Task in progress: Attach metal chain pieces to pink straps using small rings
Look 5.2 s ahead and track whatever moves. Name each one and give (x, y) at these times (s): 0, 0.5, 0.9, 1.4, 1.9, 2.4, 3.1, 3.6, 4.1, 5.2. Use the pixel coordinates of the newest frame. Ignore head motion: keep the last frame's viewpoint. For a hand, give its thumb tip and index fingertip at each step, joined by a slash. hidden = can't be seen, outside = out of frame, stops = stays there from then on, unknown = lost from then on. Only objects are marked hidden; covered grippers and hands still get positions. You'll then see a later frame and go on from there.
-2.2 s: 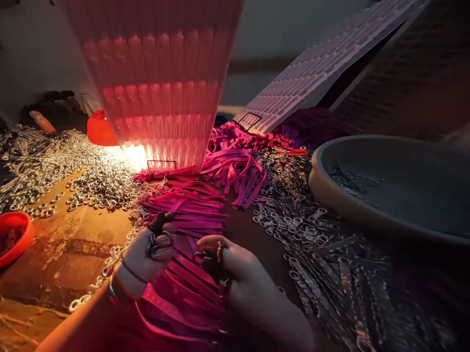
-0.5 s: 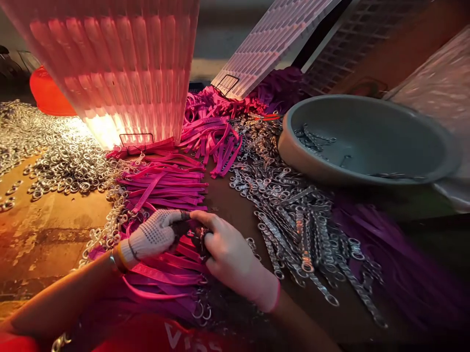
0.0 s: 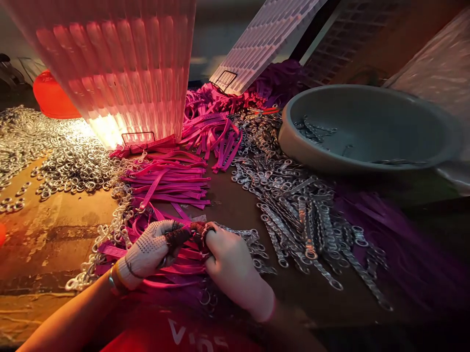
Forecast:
pink strap: (158, 217) (161, 219) (165, 221) (175, 220) hidden hidden hidden hidden hidden hidden
pink strap: hidden hidden hidden hidden hidden hidden (161, 216) (161, 216) (158, 210) (180, 228)
metal chain piece: (198, 238) (198, 242) (193, 252) (212, 254) (209, 256) hidden hidden hidden hidden hidden
metal chain piece: hidden hidden hidden hidden hidden (266, 209) (201, 246) (199, 253) (226, 226) (201, 232)
small metal rings: hidden hidden hidden hidden hidden (182, 235) (184, 253) hidden hidden hidden
left hand: (188, 229)/(181, 245) (188, 239)/(181, 253) (178, 249)/(183, 258) (164, 229)/(168, 229) (174, 215)/(178, 213) (197, 218)/(197, 229) (198, 236)/(196, 258) (192, 249)/(190, 256) (196, 222)/(194, 220) (180, 234)/(187, 236)
right hand: (212, 252)/(200, 246) (216, 255)/(203, 249) (204, 257)/(203, 265) (216, 265)/(211, 256) (212, 273)/(205, 260) (273, 212)/(269, 212) (213, 250)/(190, 224) (206, 262)/(207, 265) (236, 230)/(222, 219) (204, 233)/(197, 232)

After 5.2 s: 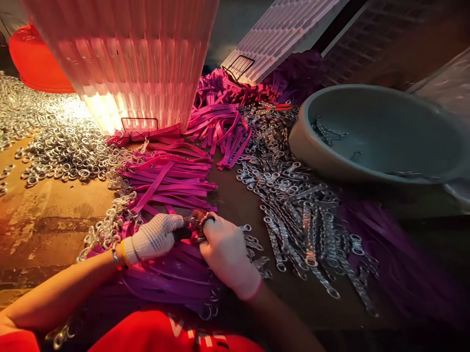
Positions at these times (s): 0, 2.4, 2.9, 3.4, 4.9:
pink strap: (184, 229) (166, 200) hidden hidden hidden
metal chain piece: (201, 230) (227, 221) (227, 221) (227, 221) hidden
metal chain piece: hidden hidden hidden (243, 224) (188, 258)
left hand: (182, 235)/(189, 238) (166, 237)/(170, 233) (171, 208)/(175, 209) (171, 231)/(175, 233) (187, 247)/(191, 244)
right hand: (208, 235)/(200, 233) (319, 193)/(310, 190) unknown

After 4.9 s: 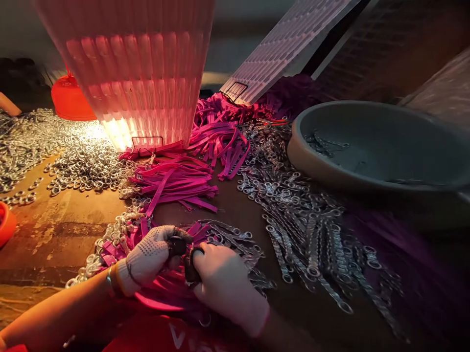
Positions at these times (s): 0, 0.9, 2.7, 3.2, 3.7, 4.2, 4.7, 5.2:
pink strap: hidden (166, 181) (160, 215) (192, 233) (191, 240) hidden hidden hidden
metal chain piece: (188, 258) (202, 244) (200, 236) (206, 245) hidden hidden hidden hidden
metal chain piece: hidden hidden hidden hidden (279, 231) (308, 234) (208, 242) (206, 254)
small metal rings: hidden hidden hidden hidden (148, 247) (173, 252) (173, 267) (173, 270)
left hand: (186, 246)/(191, 244) (185, 167)/(180, 169) (180, 240)/(183, 246) (167, 237)/(176, 242) (168, 228)/(179, 230) (192, 234)/(188, 243) (190, 250)/(194, 265) (196, 249)/(192, 265)
right hand: (202, 270)/(197, 267) (209, 257)/(200, 252) (212, 246)/(204, 240) (216, 253)/(214, 251) (288, 232)/(283, 234) (302, 236)/(294, 226) (219, 256)/(197, 244) (210, 256)/(192, 226)

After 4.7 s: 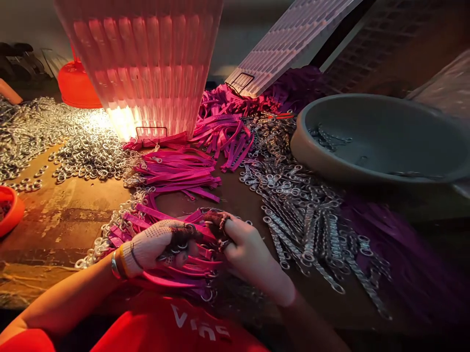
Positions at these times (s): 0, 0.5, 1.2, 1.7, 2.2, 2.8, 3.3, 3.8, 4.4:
pink strap: hidden hidden hidden (196, 178) (215, 187) (169, 216) (170, 225) (171, 237) hidden
metal chain piece: (211, 225) (210, 234) (203, 241) (211, 227) (222, 220) (202, 248) (196, 258) (226, 258) hidden
small metal rings: (178, 246) (179, 248) hidden hidden hidden hidden hidden hidden (160, 253)
left hand: (195, 231)/(199, 245) (201, 230)/(197, 244) (197, 232)/(194, 241) (212, 166)/(212, 166) (211, 181)/(206, 186) (199, 249)/(191, 258) (191, 257)/(191, 267) unknown
right hand: (222, 237)/(201, 226) (214, 237)/(197, 209) (214, 249)/(210, 248) (218, 238)/(208, 233) (229, 233)/(212, 221) (212, 258)/(202, 252) (213, 268)/(204, 260) (230, 261)/(231, 257) (278, 227)/(274, 224)

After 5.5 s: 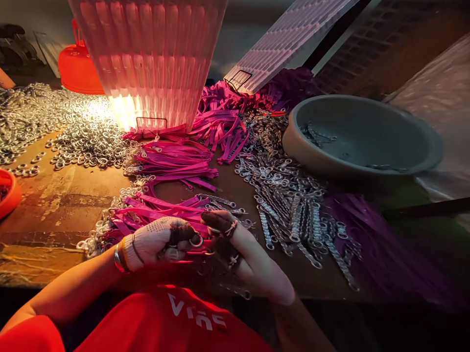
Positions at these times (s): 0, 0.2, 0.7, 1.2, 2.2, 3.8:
pink strap: hidden hidden hidden (199, 179) (165, 192) hidden
metal chain piece: (214, 233) (202, 236) (204, 234) (216, 219) (202, 224) hidden
small metal rings: (175, 247) (180, 245) hidden hidden hidden (183, 228)
left hand: (196, 239)/(197, 246) (201, 232)/(194, 243) (198, 226)/(195, 229) (203, 166)/(207, 164) (191, 229)/(198, 233) (198, 215)/(193, 231)
right hand: (211, 242)/(196, 215) (213, 246)/(188, 224) (205, 240)/(208, 240) (223, 227)/(210, 219) (214, 234)/(203, 228) (252, 211)/(240, 196)

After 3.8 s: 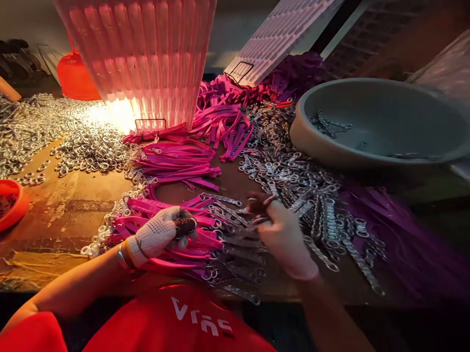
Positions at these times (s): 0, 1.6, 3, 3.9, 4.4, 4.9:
pink strap: hidden (202, 179) (173, 214) hidden hidden hidden
metal chain piece: (251, 211) (220, 220) (234, 243) hidden hidden hidden
metal chain piece: hidden hidden hidden hidden (199, 245) (224, 222)
left hand: (197, 219)/(194, 235) (199, 177)/(197, 184) (142, 209)/(145, 204) unknown
right hand: (257, 212)/(243, 196) (226, 226)/(210, 216) (246, 242)/(237, 234) unknown

